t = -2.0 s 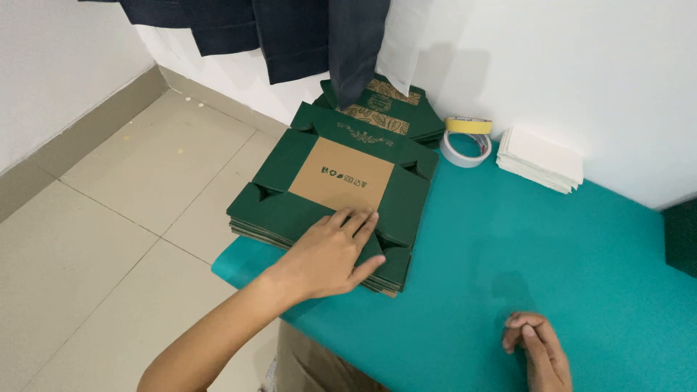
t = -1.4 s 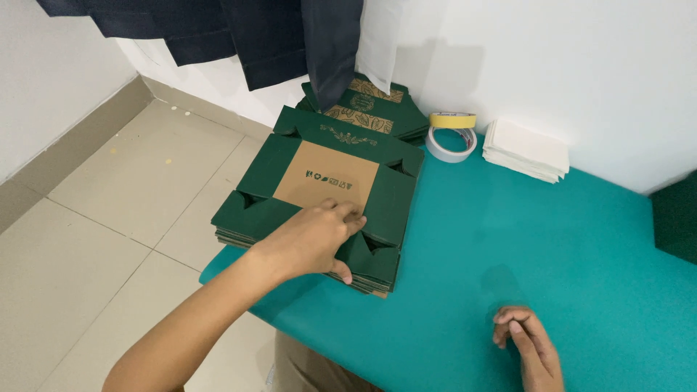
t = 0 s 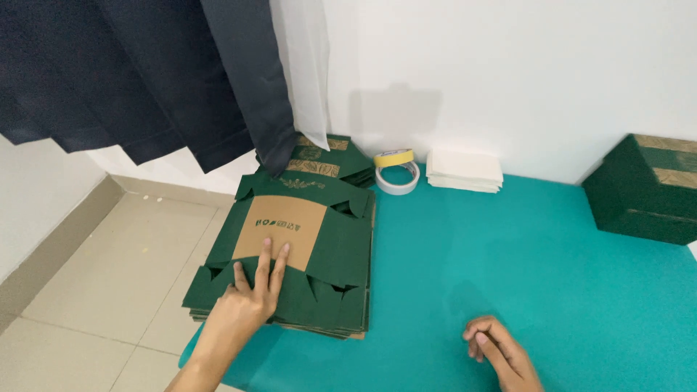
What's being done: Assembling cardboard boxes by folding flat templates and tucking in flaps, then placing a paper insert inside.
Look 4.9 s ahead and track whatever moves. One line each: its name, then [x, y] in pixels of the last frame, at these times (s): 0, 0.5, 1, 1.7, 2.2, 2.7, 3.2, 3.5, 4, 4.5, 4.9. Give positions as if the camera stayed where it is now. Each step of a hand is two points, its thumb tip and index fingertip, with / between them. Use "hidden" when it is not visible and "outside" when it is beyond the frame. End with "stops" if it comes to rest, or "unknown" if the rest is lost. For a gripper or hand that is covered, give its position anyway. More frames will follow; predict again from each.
green and brown cardboard box template: [288, 209] [294, 197] [288, 218] [534, 260] [501, 317] [497, 308] [492, 308] [500, 306] [490, 299] [493, 287] [491, 285]
left hand: [244, 277]/[280, 244] [241, 269]/[285, 235] [256, 327]/[276, 296] [456, 375]/[442, 364] outside outside outside/[457, 380] [450, 362]/[449, 363] [456, 339]/[459, 318] [442, 340]/[460, 313] outside/[473, 364]
right hand: [482, 335]/[465, 338] [484, 334]/[468, 334] [491, 336]/[476, 338] [599, 328]/[628, 291] [564, 340]/[571, 300] [562, 350]/[573, 310] outside/[513, 387] outside/[530, 388] [523, 362]/[508, 336] [528, 359]/[522, 326] outside/[492, 366]

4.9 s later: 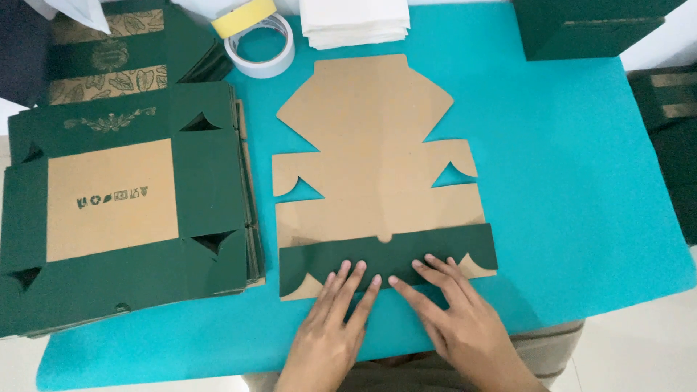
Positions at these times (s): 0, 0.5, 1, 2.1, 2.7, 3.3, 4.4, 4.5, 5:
green and brown cardboard box template: [376, 191] [375, 191] [378, 186] [387, 203] [382, 179] [377, 180] [395, 210] stops
left hand: [365, 322]/[376, 280] [375, 325]/[376, 281] [372, 300]/[368, 248] [332, 249]/[326, 249] [329, 182]/[330, 157] [386, 213]/[343, 162] [411, 209]/[399, 152] stops
right hand: [418, 312]/[394, 280] [407, 312]/[394, 283] [417, 294]/[417, 261] [482, 241]/[459, 222] [430, 173]/[408, 145] [401, 201]/[387, 158] [405, 267]/[417, 220] [445, 247]/[444, 218] [474, 186]/[459, 155]

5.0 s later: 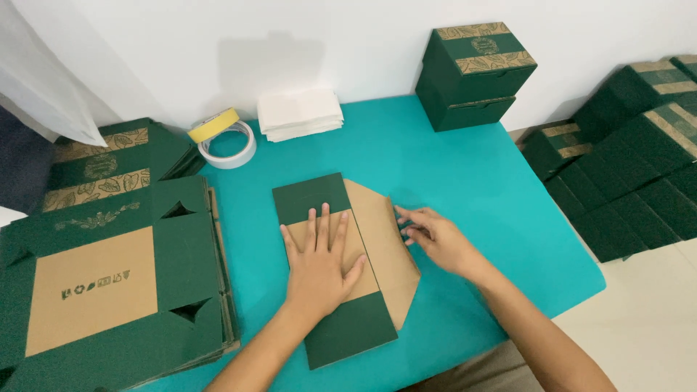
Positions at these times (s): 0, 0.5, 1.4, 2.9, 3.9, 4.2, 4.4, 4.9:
green and brown cardboard box template: [348, 261] [350, 260] [347, 260] [348, 248] [361, 242] stops
left hand: [364, 258]/[346, 213] [366, 258]/[347, 212] [371, 261]/[344, 214] [287, 256]/[288, 224] [412, 260]/[407, 243] [412, 256]/[414, 244] [414, 260]/[418, 257] [399, 260]/[407, 243]
right hand: [412, 230]/[396, 207] [401, 238]/[389, 224] [399, 262]/[387, 234] [458, 228]/[451, 209] [455, 249]/[451, 240] [450, 249]/[456, 234] [454, 248]/[458, 241] [463, 270]/[457, 251]

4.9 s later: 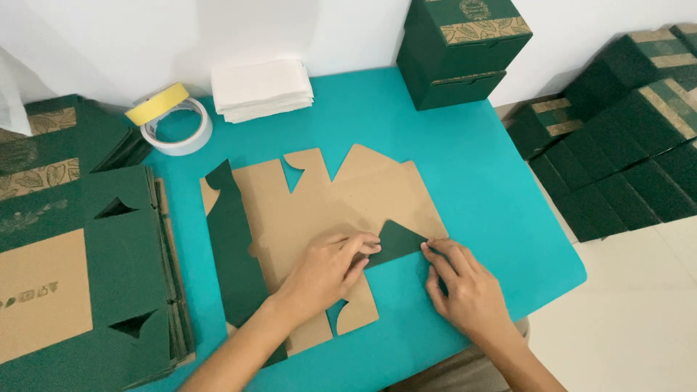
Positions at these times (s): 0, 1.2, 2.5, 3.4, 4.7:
green and brown cardboard box template: [321, 234] [317, 236] [317, 243] [309, 233] [305, 229]
left hand: [363, 260]/[371, 242] [355, 262]/[369, 239] [359, 354]/[332, 316] [362, 319]/[314, 276] [303, 340]/[262, 302]
right hand: [434, 269]/[428, 248] [401, 296]/[386, 261] [397, 311]/[369, 283] [379, 305]/[356, 270] [357, 309]/[327, 276]

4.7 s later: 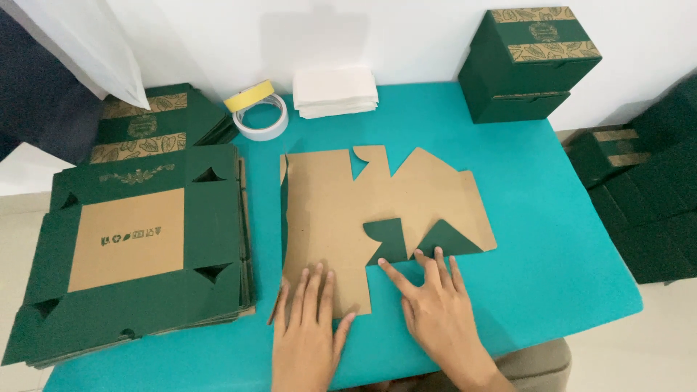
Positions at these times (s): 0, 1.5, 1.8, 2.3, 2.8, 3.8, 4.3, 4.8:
green and brown cardboard box template: [368, 216] [383, 217] [384, 218] [382, 217] [383, 213] [384, 209] [381, 211] [379, 212]
left hand: [355, 314]/[325, 273] [350, 316]/[311, 273] [346, 312]/[311, 276] [325, 299]/[307, 272] [326, 267]/[299, 239] [363, 296]/[352, 266] [349, 298]/[343, 274] [319, 306]/[312, 271]
right hand: [407, 295]/[384, 259] [421, 295]/[408, 275] [422, 294]/[408, 275] [418, 295]/[405, 264] [404, 294]/[391, 261] [395, 300]/[381, 262] [383, 300]/[368, 265] [365, 311]/[342, 271]

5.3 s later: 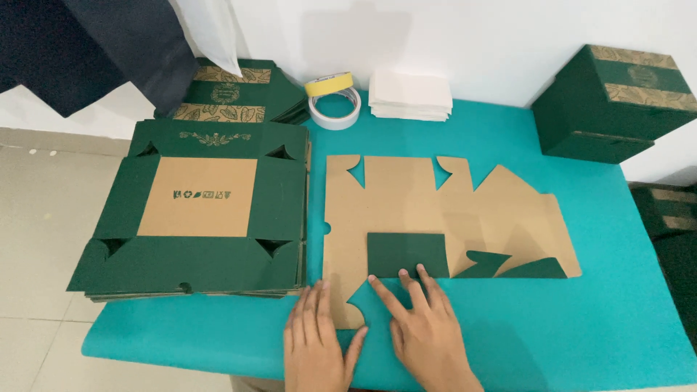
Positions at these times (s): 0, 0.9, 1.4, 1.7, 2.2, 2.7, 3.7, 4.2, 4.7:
green and brown cardboard box template: [439, 222] [440, 224] [441, 223] [440, 222] [440, 223] [448, 224] [472, 238] [479, 240] [478, 247]
left hand: [366, 329]/[324, 286] [347, 327]/[347, 300] [356, 318]/[356, 279] [344, 323]/[355, 275] [348, 315]/[336, 276] [356, 309]/[332, 277] [391, 255]/[371, 221] [460, 321]/[441, 267] [465, 317]/[435, 279]
right hand: [398, 318]/[373, 278] [393, 317]/[384, 278] [394, 319]/[383, 279] [394, 318]/[383, 277] [394, 317]/[382, 277] [405, 322]/[397, 285] [548, 351]/[556, 355] [565, 287]/[555, 261] [551, 335]/[535, 312]

